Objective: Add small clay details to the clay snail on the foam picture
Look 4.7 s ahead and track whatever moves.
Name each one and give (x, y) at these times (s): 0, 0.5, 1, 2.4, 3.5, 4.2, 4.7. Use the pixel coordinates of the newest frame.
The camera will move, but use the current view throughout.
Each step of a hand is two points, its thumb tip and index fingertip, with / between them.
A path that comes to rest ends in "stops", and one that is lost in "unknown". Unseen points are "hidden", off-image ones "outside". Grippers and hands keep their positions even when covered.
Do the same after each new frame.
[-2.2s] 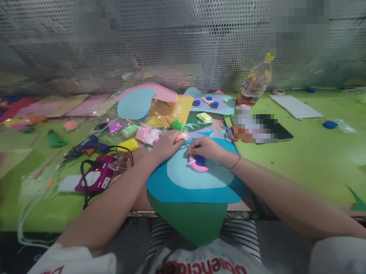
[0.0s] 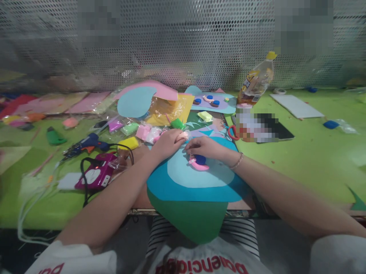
right hand: (189, 152)/(186, 153) (191, 154)/(185, 155) (189, 151)/(185, 154) (190, 153)/(189, 157) (189, 152)/(188, 154) (187, 153)/(187, 155) (194, 133)/(194, 135)

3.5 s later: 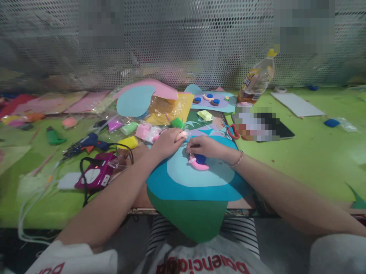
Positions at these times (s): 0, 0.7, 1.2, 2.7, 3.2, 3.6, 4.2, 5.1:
peach clay packet: (182, 135) (182, 134) (183, 134) (177, 130) (177, 130) (177, 130) (177, 130) hidden
left hand: (184, 139)/(182, 139) (184, 139)/(182, 140) (186, 138)/(181, 140) (177, 133)/(179, 130) (177, 133)/(179, 130) (178, 133)/(179, 131) (178, 133)/(179, 132) (184, 145)/(192, 140)
right hand: (189, 151)/(188, 154) (187, 152)/(187, 154) (194, 132)/(194, 134) (191, 151)/(187, 156) (189, 152)/(189, 155) (189, 152)/(188, 155) (190, 153)/(189, 157) (193, 138)/(194, 145)

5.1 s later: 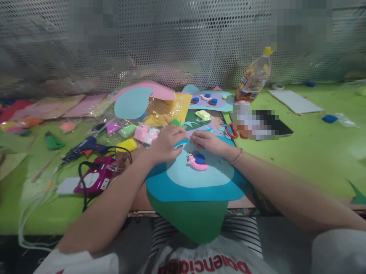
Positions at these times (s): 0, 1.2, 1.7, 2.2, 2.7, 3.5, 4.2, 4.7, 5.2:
left hand: (182, 146)/(190, 141) (190, 156)/(191, 156) (189, 157)/(191, 154) (190, 152)/(188, 153) (191, 150)/(187, 157) (191, 151)/(188, 158) (191, 149)/(187, 157) (191, 150)/(187, 157) (184, 154)/(187, 156)

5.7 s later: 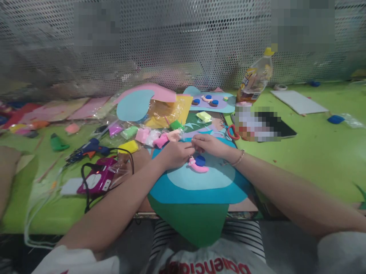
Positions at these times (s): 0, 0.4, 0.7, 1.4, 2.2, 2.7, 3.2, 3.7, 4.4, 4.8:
white clay packet: (152, 138) (152, 138) (152, 138) (152, 138) (154, 135) (155, 133) (180, 133) (183, 139) (180, 136) (176, 132)
left hand: (187, 153)/(188, 156) (189, 153)/(189, 156) (190, 153)/(189, 156) (191, 154)/(189, 155) (156, 133)/(154, 134) (158, 136)/(153, 136) (183, 140)/(180, 129) (187, 144)/(185, 141) (183, 140)/(179, 140) (177, 137)/(179, 130)
right hand: (191, 140)/(195, 148) (191, 141)/(196, 148) (192, 141)/(196, 148) (192, 142)/(195, 149) (192, 142)/(192, 149) (192, 142)/(192, 149) (194, 138)/(187, 133) (191, 141)/(189, 140) (204, 124)/(206, 125) (196, 134)/(194, 130)

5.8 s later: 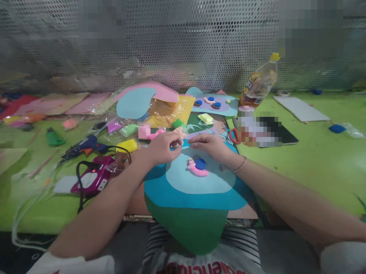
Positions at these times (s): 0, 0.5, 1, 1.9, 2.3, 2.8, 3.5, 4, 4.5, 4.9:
left hand: (180, 147)/(181, 147) (191, 158)/(183, 160) (192, 157)/(181, 159) (188, 153)/(189, 152) (188, 156)/(191, 150) (188, 158)/(189, 151) (187, 158)/(189, 151) (185, 158)/(189, 151) (186, 158)/(189, 151) (181, 154)/(185, 153)
right hand: (191, 146)/(189, 142) (190, 147)/(188, 148) (190, 147)/(188, 150) (190, 150)/(190, 149) (189, 152)/(188, 153) (189, 154)/(187, 157) (192, 154)/(186, 158) (193, 153)/(184, 157) (194, 153)/(183, 158) (197, 152)/(186, 157)

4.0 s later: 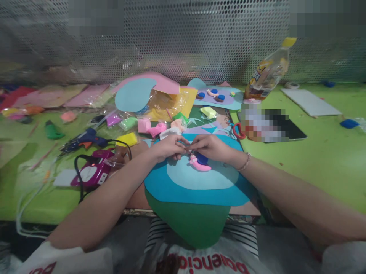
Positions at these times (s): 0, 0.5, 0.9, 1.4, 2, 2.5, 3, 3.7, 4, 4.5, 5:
right hand: (194, 148)/(185, 152) (196, 148)/(184, 153) (199, 147)/(187, 152) (202, 146)/(192, 152) (202, 146)/(193, 153) (203, 153)/(192, 160) (201, 154)/(191, 160) (202, 152)/(191, 158) (201, 150)/(191, 158) (201, 149)/(191, 156) (201, 144)/(193, 151)

